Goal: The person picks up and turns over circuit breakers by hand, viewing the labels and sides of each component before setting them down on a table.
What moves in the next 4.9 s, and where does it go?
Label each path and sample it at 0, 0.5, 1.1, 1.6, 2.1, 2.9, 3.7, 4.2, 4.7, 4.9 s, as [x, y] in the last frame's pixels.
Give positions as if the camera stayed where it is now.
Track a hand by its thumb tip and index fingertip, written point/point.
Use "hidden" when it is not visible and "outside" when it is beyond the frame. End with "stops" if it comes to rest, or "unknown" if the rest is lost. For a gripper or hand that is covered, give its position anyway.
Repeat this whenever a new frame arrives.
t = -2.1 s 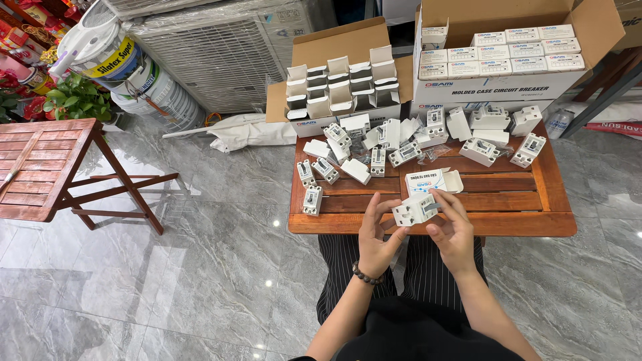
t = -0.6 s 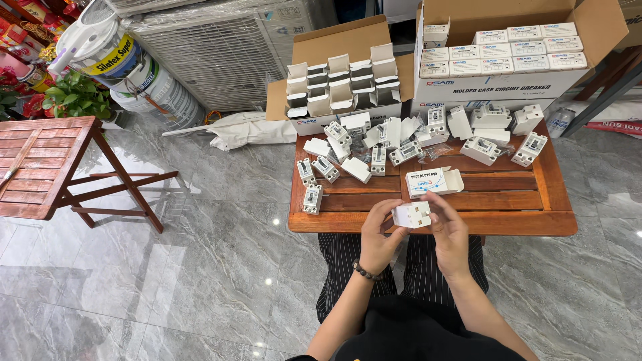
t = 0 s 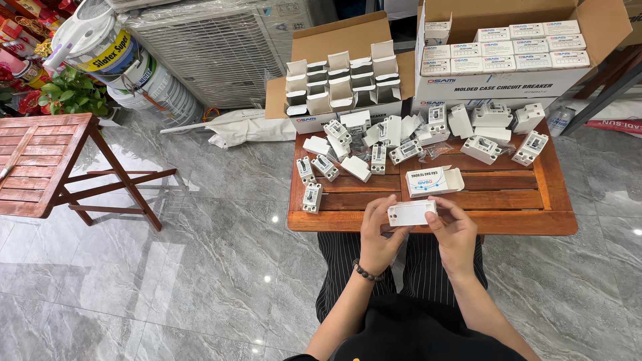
white circuit breaker: [412, 213] [415, 212] [416, 218] [411, 216] [412, 211] [408, 208] [419, 213] [394, 188] [394, 193] [395, 194]
small white breaker box: [431, 180] [431, 180] [431, 180] [431, 180] [431, 180] [431, 180] [410, 193] [402, 205] [406, 202] [406, 202]
left hand: [408, 223]/[391, 195] [409, 226]/[374, 190] [417, 229]/[404, 207] [414, 228]/[402, 208] [408, 223]/[389, 194] [404, 222]/[390, 203] [413, 222]/[406, 201] [393, 195]/[382, 180] [398, 204]/[389, 185] [398, 203]/[394, 188]
right hand: [426, 213]/[430, 198] [439, 208]/[426, 203] [434, 206]/[414, 211] [442, 212]/[425, 202] [435, 207]/[427, 200] [432, 185]/[452, 183] [408, 212]/[412, 193] [409, 203]/[404, 196] [408, 206]/[403, 186] [408, 206]/[402, 186]

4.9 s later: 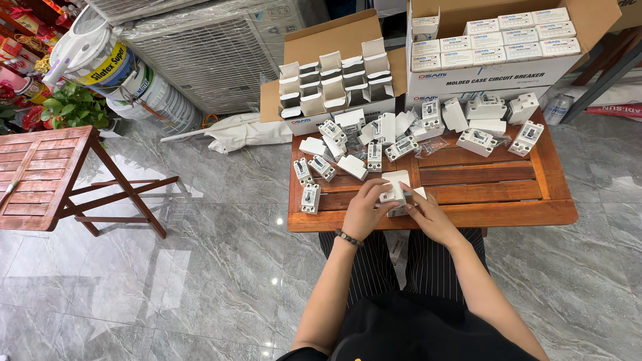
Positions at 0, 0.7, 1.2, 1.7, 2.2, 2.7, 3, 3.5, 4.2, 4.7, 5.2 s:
white circuit breaker: [391, 194] [395, 200] [404, 192] [441, 162] stops
small white breaker box: [402, 202] [400, 198] [409, 190] [447, 160] stops
small clear bag of screws: hidden [355, 154] [355, 154] [355, 154] [359, 152] [362, 151] [374, 174] [398, 204] [402, 212] stops
left hand: [395, 203]/[390, 188] [397, 208]/[399, 198] [389, 215]/[382, 192] [382, 211]/[377, 190] [357, 158]/[361, 153] [360, 158]/[362, 146] [365, 174]/[370, 169] [379, 200]/[389, 196] [416, 229]/[410, 206] [395, 207]/[393, 207] [398, 214]/[394, 213]
right hand: [405, 205]/[398, 185] [408, 206]/[403, 181] [416, 203]/[414, 173] [454, 172]/[457, 140] [405, 223]/[416, 190] [397, 232]/[399, 205] [403, 213]/[394, 204] [411, 209]/[407, 206] [413, 213]/[414, 208] [414, 219]/[422, 193] [416, 215]/[418, 208]

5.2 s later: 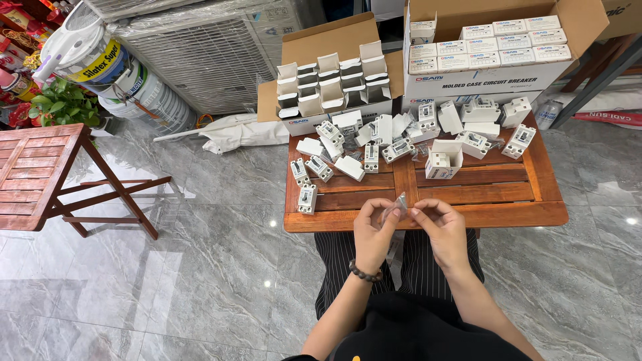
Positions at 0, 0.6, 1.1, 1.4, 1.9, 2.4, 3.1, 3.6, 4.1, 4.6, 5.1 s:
white circuit breaker: [438, 163] [438, 163] [438, 163] [438, 163] [438, 163] [438, 163] [438, 163] [408, 179] [398, 189] hidden hidden
small white breaker box: [444, 161] [444, 161] [444, 161] [444, 161] [444, 161] [444, 161] [441, 159] [413, 178] [401, 187] stops
small clear bag of screws: [399, 206] [419, 204] [408, 215] [407, 214] [418, 204] [450, 160] [447, 166] hidden hidden hidden hidden
left hand: [396, 209]/[392, 209] [417, 226]/[421, 221] [398, 208]/[399, 205] [400, 209]/[399, 205] [411, 217]/[413, 212] [398, 209]/[401, 206] [399, 208]/[401, 207] [386, 203]/[389, 197] [391, 201]/[391, 184] [394, 189]/[390, 185] [394, 197]/[395, 181]
right hand: [414, 211]/[415, 204] [427, 203]/[422, 202] [414, 210]/[409, 207] [413, 211]/[412, 206] [421, 205]/[422, 196] [452, 159]/[455, 158] [438, 168]/[451, 164] [412, 187]/[417, 186] [416, 198]/[412, 183] [415, 187]/[435, 163] [413, 190]/[412, 174]

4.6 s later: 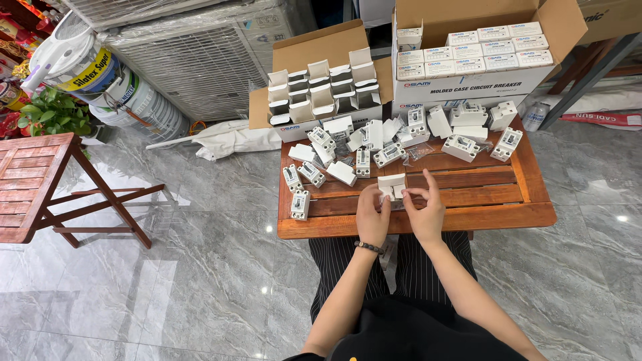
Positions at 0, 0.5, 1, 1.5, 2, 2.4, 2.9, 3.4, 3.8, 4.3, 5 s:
small white breaker box: [393, 193] [393, 195] [393, 195] [391, 194] [391, 197] [448, 31] [434, 19] [425, 37] [429, 38] stops
small white breaker box: [409, 38] [409, 38] [409, 38] [409, 38] [409, 38] [409, 38] [409, 38] [409, 38] [408, 36] outside [414, 183]
left hand: [387, 195]/[382, 191] [387, 204]/[387, 188] [384, 202]/[389, 195] [388, 209]/[387, 202] [376, 210]/[363, 187] [380, 210]/[379, 194] [378, 208]/[379, 193] [379, 210]/[382, 196] [382, 208]/[385, 199] stops
right hand: [407, 193]/[426, 169] [405, 196]/[404, 180] [402, 196]/[402, 186] [404, 193]/[404, 176] [398, 204]/[387, 186] [453, 44]/[456, 11] [435, 30]/outside [446, 42]/[424, 36] [412, 24]/[428, 42] outside [425, 163]/[429, 168]

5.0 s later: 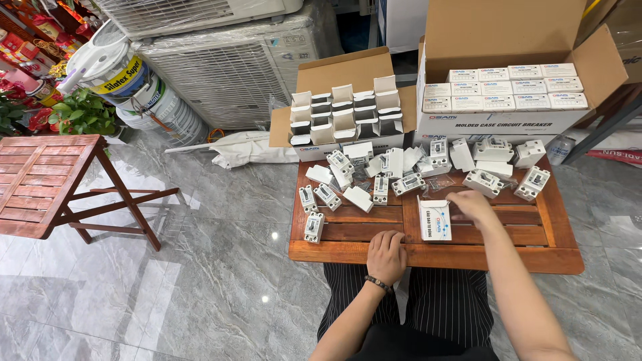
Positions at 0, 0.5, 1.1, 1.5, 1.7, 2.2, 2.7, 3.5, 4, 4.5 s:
white circuit breaker: [380, 190] [380, 190] [380, 186] [387, 197] [398, 218] [409, 244] [410, 248] [414, 247] [411, 250] [416, 246]
left hand: [399, 244]/[402, 236] [395, 241]/[401, 233] [390, 197]/[368, 189] [391, 207]/[375, 200] [400, 231]/[388, 217] [405, 260]/[400, 229] [428, 255]/[405, 239] [394, 243]/[407, 238] [421, 253]/[402, 244] [383, 253]/[398, 225]
right hand: [445, 197]/[448, 201] [437, 210]/[447, 206] [388, 266]/[386, 261] [404, 247]/[399, 243] [425, 232]/[425, 217] [413, 257]/[422, 230] [414, 260]/[423, 238] [414, 260]/[425, 235] [412, 262]/[421, 238] [417, 260]/[432, 232]

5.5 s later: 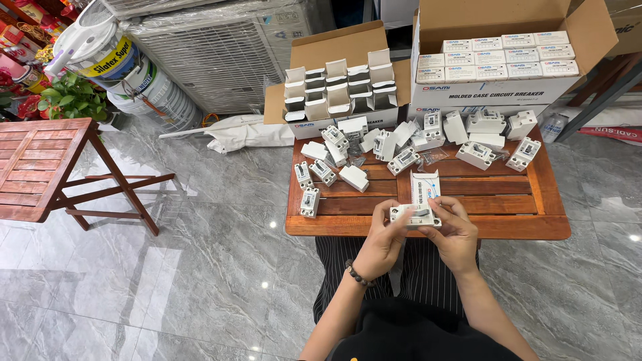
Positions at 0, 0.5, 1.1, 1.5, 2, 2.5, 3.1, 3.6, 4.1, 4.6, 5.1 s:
white circuit breaker: [415, 216] [413, 215] [408, 224] [409, 220] [420, 213] [411, 216] [409, 218] [412, 216] [415, 219] [405, 220] [405, 230]
left hand: [403, 229]/[412, 208] [401, 231]/[370, 193] [382, 207]/[388, 207] [380, 209]/[389, 204] [399, 224]/[396, 200] [415, 232]/[393, 192] [405, 231]/[392, 204] [407, 230]/[386, 194] [420, 236]/[406, 202] [411, 235]/[394, 210] [412, 243]/[399, 206]
right hand: [419, 225]/[431, 200] [421, 226]/[432, 199] [412, 239]/[435, 213] [417, 234]/[428, 223] [438, 217]/[444, 211] [431, 215]/[420, 205] [450, 210]/[434, 199] [440, 215]/[431, 202] [432, 214]/[411, 206] [439, 216]/[420, 206] [413, 245]/[415, 213]

